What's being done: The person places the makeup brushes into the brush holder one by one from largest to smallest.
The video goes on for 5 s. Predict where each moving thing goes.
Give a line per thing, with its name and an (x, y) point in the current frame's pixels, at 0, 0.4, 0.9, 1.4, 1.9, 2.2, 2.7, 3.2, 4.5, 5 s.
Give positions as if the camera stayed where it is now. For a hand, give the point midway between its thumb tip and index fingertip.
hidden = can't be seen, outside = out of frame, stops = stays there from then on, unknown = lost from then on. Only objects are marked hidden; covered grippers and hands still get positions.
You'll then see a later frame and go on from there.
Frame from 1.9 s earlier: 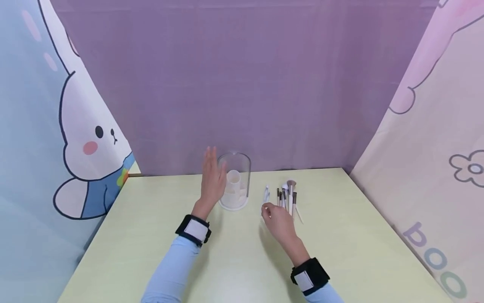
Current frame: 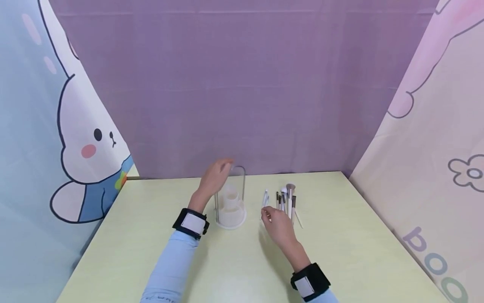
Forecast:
white brush holder with clear dome: (231, 198) (227, 211) (227, 224) stops
large fluffy powder brush: (290, 201) (290, 201) (290, 201) (290, 201) (290, 201) (290, 201) (290, 201) (288, 198) (276, 184) (252, 198)
left hand: (230, 161) (225, 173) (222, 185) (227, 182) (227, 184) (227, 184) (227, 184) (227, 184) (223, 184) (222, 184)
right hand: (261, 212) (259, 215) (261, 216) (282, 204) (286, 202) (285, 203) (287, 192) (289, 202) (271, 187) (251, 194)

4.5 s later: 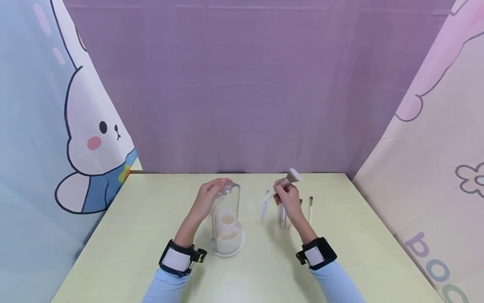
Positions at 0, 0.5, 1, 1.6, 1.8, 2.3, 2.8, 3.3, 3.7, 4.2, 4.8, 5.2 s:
large fluffy powder brush: (281, 184) (256, 197) (241, 212) (237, 215) (235, 216) stops
right hand: (274, 186) (253, 193) (232, 215) (230, 220) (234, 219) (251, 202) (266, 200) (279, 198) (281, 201) (285, 202) (286, 202) (286, 197)

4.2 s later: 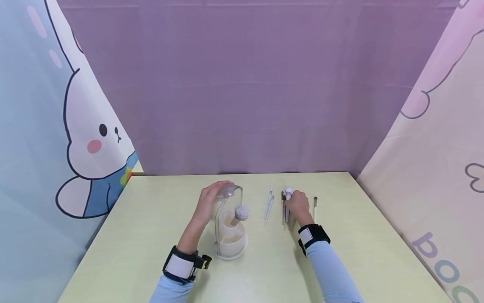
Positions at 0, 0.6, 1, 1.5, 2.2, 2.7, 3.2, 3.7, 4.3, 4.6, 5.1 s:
lavender brush with white bristles: (288, 204) (289, 204) (291, 202) (285, 193) (260, 196) (245, 208) (239, 213) stops
right hand: (288, 203) (289, 203) (289, 198) (278, 194) (255, 197) (239, 213) (234, 222) (237, 224) (248, 210) (261, 206) (290, 199)

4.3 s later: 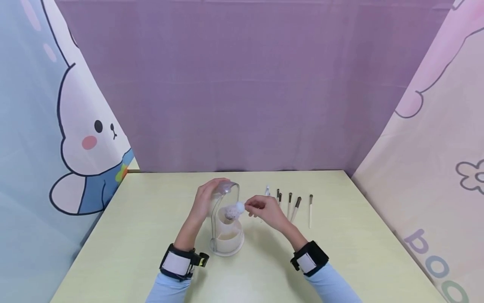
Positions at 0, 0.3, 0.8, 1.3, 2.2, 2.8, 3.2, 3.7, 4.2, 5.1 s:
medium brown-tipped brush: (295, 211) (295, 211) hidden hidden (294, 212) (295, 212) (295, 209) (289, 201) (287, 194) (260, 190)
right hand: (244, 208) (257, 203) (286, 197) (299, 203) (298, 204) (294, 204) (292, 200) (291, 194) (286, 186) (261, 184)

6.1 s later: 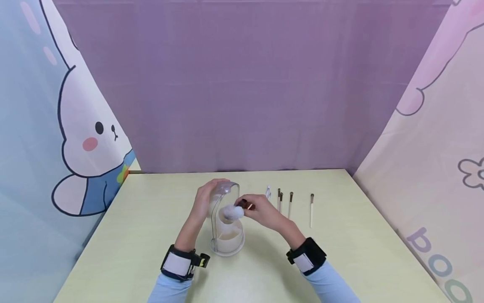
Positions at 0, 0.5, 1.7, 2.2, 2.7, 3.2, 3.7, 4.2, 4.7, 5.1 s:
slim cream brush with dark tip: (312, 210) (312, 210) (312, 210) (312, 210) (312, 210) (307, 207) (307, 205) (303, 198) (297, 193) (283, 186)
right hand: (234, 210) (231, 220) (262, 201) (290, 195) (308, 201) (310, 201) (309, 202) (307, 193) (300, 187) (282, 183)

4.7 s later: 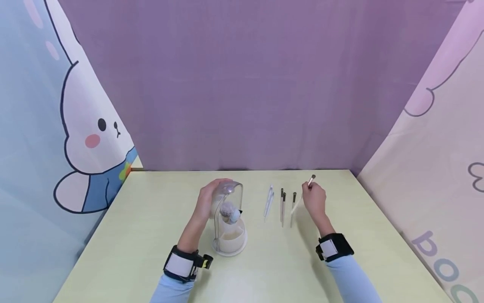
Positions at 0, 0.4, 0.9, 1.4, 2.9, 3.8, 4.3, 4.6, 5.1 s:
slim cream brush with dark tip: (303, 194) (289, 188) (268, 190) (251, 197) (238, 208) stops
right hand: (304, 187) (286, 183) (264, 188) (245, 198) (237, 208) (275, 195) (293, 202) stops

